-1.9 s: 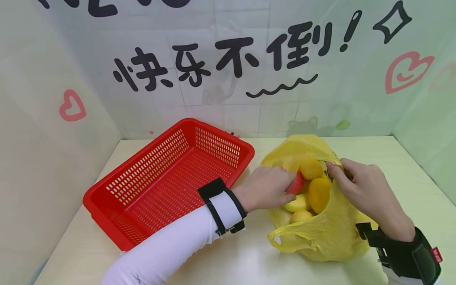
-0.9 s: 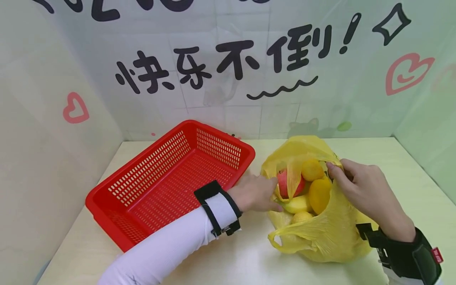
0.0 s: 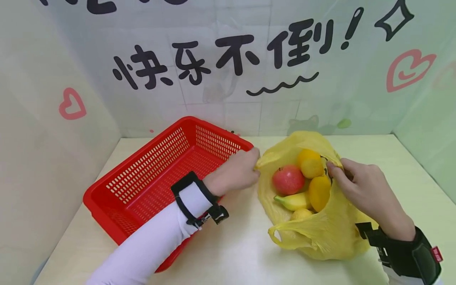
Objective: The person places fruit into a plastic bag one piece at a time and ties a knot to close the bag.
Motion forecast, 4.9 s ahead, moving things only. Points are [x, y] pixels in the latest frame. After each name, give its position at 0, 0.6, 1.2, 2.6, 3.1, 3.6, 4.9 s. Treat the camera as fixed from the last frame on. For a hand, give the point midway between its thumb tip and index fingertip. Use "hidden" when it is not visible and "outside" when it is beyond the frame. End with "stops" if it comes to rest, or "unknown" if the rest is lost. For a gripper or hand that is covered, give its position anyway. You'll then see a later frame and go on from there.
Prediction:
yellow plastic bag: [317, 201] [310, 200] [319, 196] [310, 209] [293, 213] [284, 212] [296, 203]
left hand: [256, 171] [239, 161] [236, 167] [221, 160] [225, 150] [224, 152] [227, 161]
right hand: [329, 175] [300, 199] outside [393, 146] [360, 221] unknown

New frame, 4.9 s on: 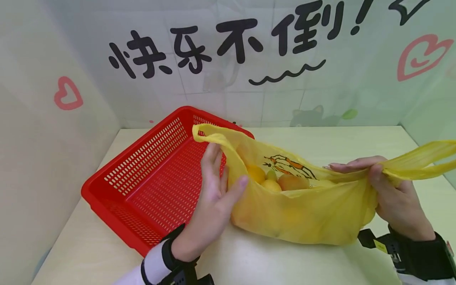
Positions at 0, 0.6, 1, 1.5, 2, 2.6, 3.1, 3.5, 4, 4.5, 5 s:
yellow plastic bag: [299, 199] [307, 203] [309, 205] [313, 205] [308, 216] [302, 220] stops
left hand: [228, 155] [247, 158] [250, 177] [256, 169] [256, 174] [272, 170] [287, 172] [300, 184] [303, 165] [299, 171] [290, 171]
right hand: [350, 166] [354, 167] [356, 164] [358, 156] [349, 165] [331, 165] [319, 164] [301, 171] [297, 174] [299, 173] [303, 158]

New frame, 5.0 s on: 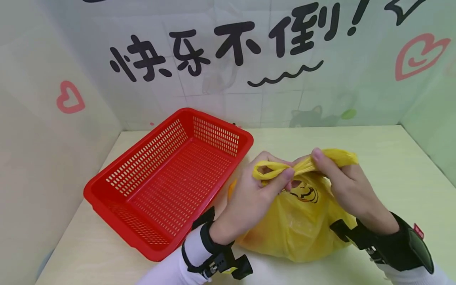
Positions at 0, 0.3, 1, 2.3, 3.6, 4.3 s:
yellow plastic bag: [295, 219] [295, 219] [292, 220] [290, 224] [291, 228] [287, 223]
left hand: [287, 171] [285, 170] [283, 162] [288, 186] [284, 197] [269, 172]
right hand: [299, 158] [289, 165] [288, 165] [292, 178] [293, 205] [284, 182]

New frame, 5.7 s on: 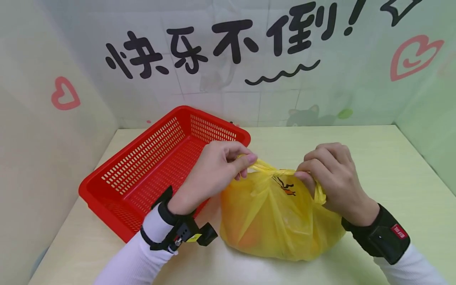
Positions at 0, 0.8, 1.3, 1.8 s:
left hand: [252, 161] [233, 170] [223, 177] [219, 179]
right hand: [294, 171] [310, 184] [319, 191] [321, 198]

